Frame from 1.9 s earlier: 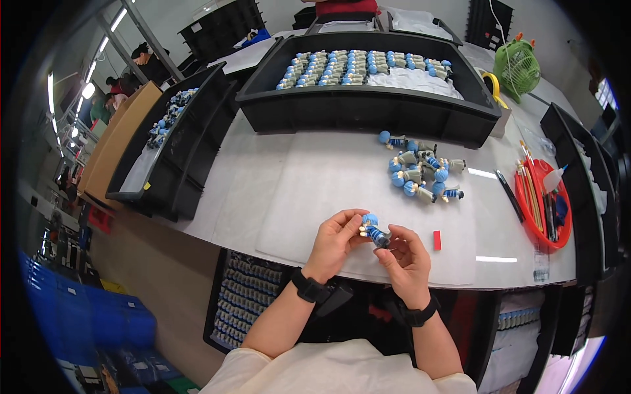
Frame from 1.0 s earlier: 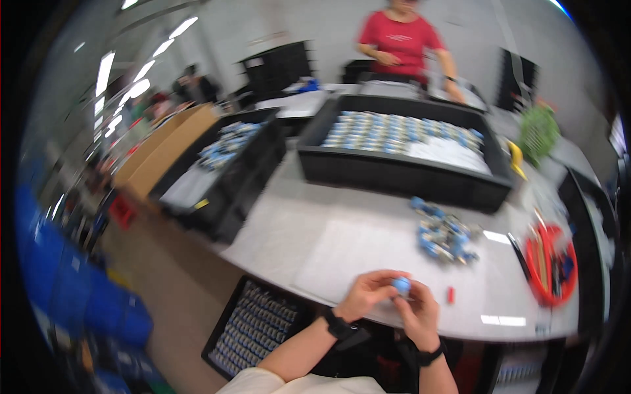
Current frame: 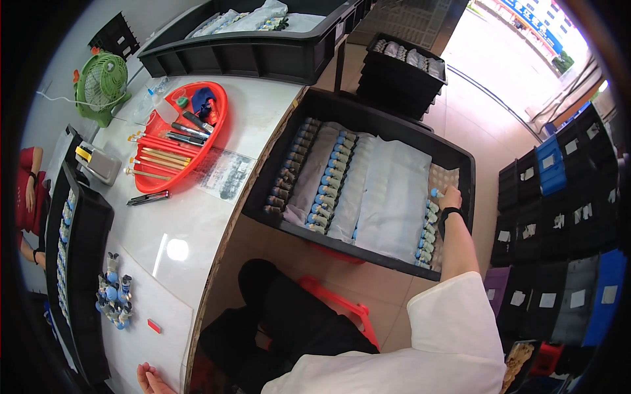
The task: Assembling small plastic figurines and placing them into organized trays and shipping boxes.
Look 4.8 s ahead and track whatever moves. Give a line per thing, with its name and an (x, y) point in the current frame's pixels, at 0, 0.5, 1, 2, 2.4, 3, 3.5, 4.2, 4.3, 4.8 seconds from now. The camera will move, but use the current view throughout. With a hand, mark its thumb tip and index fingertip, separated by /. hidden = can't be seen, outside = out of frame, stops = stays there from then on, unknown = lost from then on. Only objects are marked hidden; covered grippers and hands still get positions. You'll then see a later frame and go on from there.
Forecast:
blue-haired plastic figurine: (111, 310) (111, 310) (114, 302) (160, 337) (168, 331) stops
small red and gray sanding block: (155, 326) (155, 326) (155, 326) (155, 309) (164, 333) (155, 326) (155, 333) stops
left hand: (145, 373)/(143, 365) (152, 361)/(148, 354) (117, 308)/(116, 303) (166, 350)/(154, 334) (175, 345)/(164, 335) stops
right hand: (443, 198)/(444, 192) (440, 167)/(439, 159) (218, 289)/(205, 280) (163, 312)/(154, 303) (162, 327)/(158, 319) (157, 321)/(154, 316) (160, 326)/(158, 327) (165, 335)/(162, 328) stops

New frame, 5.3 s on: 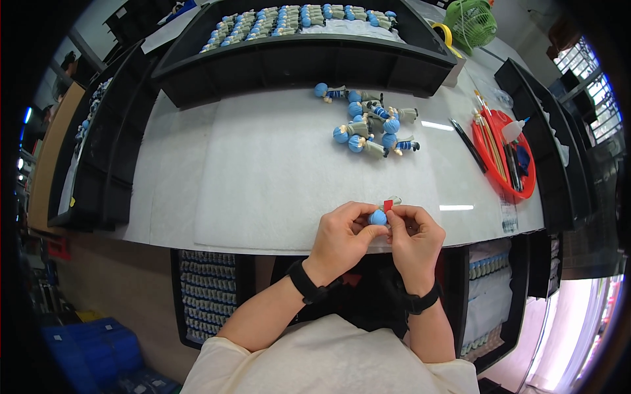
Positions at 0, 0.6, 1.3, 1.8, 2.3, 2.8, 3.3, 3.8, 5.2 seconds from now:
blue-haired plastic figurine: (383, 212) (382, 214) (381, 216) (384, 209) (385, 210) (386, 210) (362, 199) (342, 199) (341, 197)
small red and gray sanding block: (388, 206) (390, 207) (384, 200) (390, 220) (398, 201) (429, 195) (425, 181) stops
left hand: (381, 228)/(377, 212) (382, 231)/(379, 215) (382, 231)/(379, 217) (383, 227)/(379, 214) (382, 227)/(378, 212) (375, 225)/(375, 203) (344, 192)/(348, 173) (327, 187)/(336, 174) (319, 184)/(334, 173)
right hand: (392, 211)/(394, 210) (393, 210)/(394, 210) (391, 206)/(392, 205) (398, 225)/(398, 223) (401, 205)/(404, 195) (431, 202)/(435, 191) (389, 199)/(369, 195) (347, 215)/(356, 184) (341, 225)/(358, 185)

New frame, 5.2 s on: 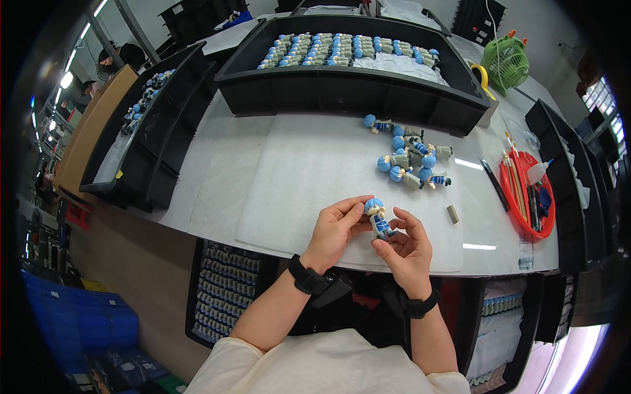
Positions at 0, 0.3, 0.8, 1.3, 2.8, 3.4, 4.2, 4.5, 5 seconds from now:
blue-haired plastic figurine: (379, 219) (378, 218) (378, 219) (381, 220) (371, 219) (524, 326) hidden hidden hidden
left hand: (361, 204)/(374, 197) (360, 205)/(373, 195) (364, 205)/(373, 197) (365, 214)/(372, 196) (359, 215)/(365, 195) (346, 198)/(348, 189) (357, 207)/(359, 196) (379, 205)/(375, 197) (368, 131)/(375, 117)
right hand: (375, 243)/(394, 210) (375, 244)/(394, 210) (381, 242)/(396, 211) (389, 237)/(400, 210) (373, 233)/(382, 215) (519, 332)/(522, 328) (495, 378)/(498, 373) (518, 360)/(522, 360) (510, 310)/(515, 301)

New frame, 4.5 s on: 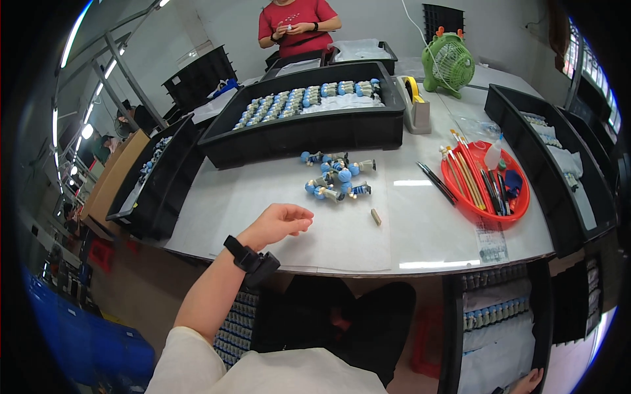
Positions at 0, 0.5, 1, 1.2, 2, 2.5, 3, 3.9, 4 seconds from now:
blue-haired plastic figurine: (313, 158) (322, 158) (286, 210) (291, 240) (304, 230) stops
left hand: (307, 218)/(310, 214) (316, 165)/(320, 152) (282, 204)/(287, 200) (284, 230)/(293, 231) (294, 225)/(304, 215) stops
right hand: (536, 370)/(541, 369) (486, 311)/(491, 300) (329, 253)/(335, 230) (297, 253)/(300, 226) (298, 250)/(313, 225) (303, 247)/(319, 226) stops

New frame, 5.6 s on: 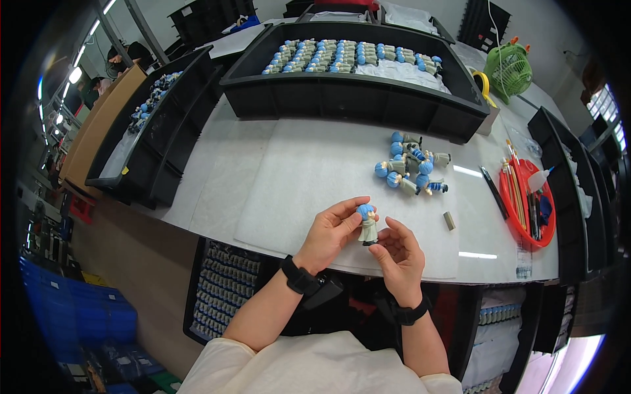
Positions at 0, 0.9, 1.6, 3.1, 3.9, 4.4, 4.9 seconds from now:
blue-haired plastic figurine: (368, 224) (497, 267) (488, 383) hidden hidden hidden hidden
blue-haired plastic figurine: (390, 168) (390, 168) (390, 168) (390, 168) (386, 167) (360, 226) (365, 225)
left hand: (358, 214)/(369, 199) (338, 204)/(346, 200) (312, 184)/(318, 174) (360, 224)/(367, 215) (381, 176)/(375, 168) (356, 224)/(363, 210) (353, 216)/(363, 202)

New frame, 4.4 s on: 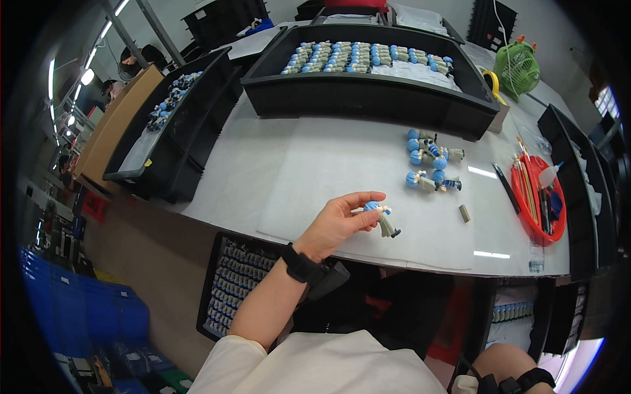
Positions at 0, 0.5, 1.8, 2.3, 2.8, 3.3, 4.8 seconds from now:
blue-haired plastic figurine: (382, 217) (386, 217) (396, 214) stops

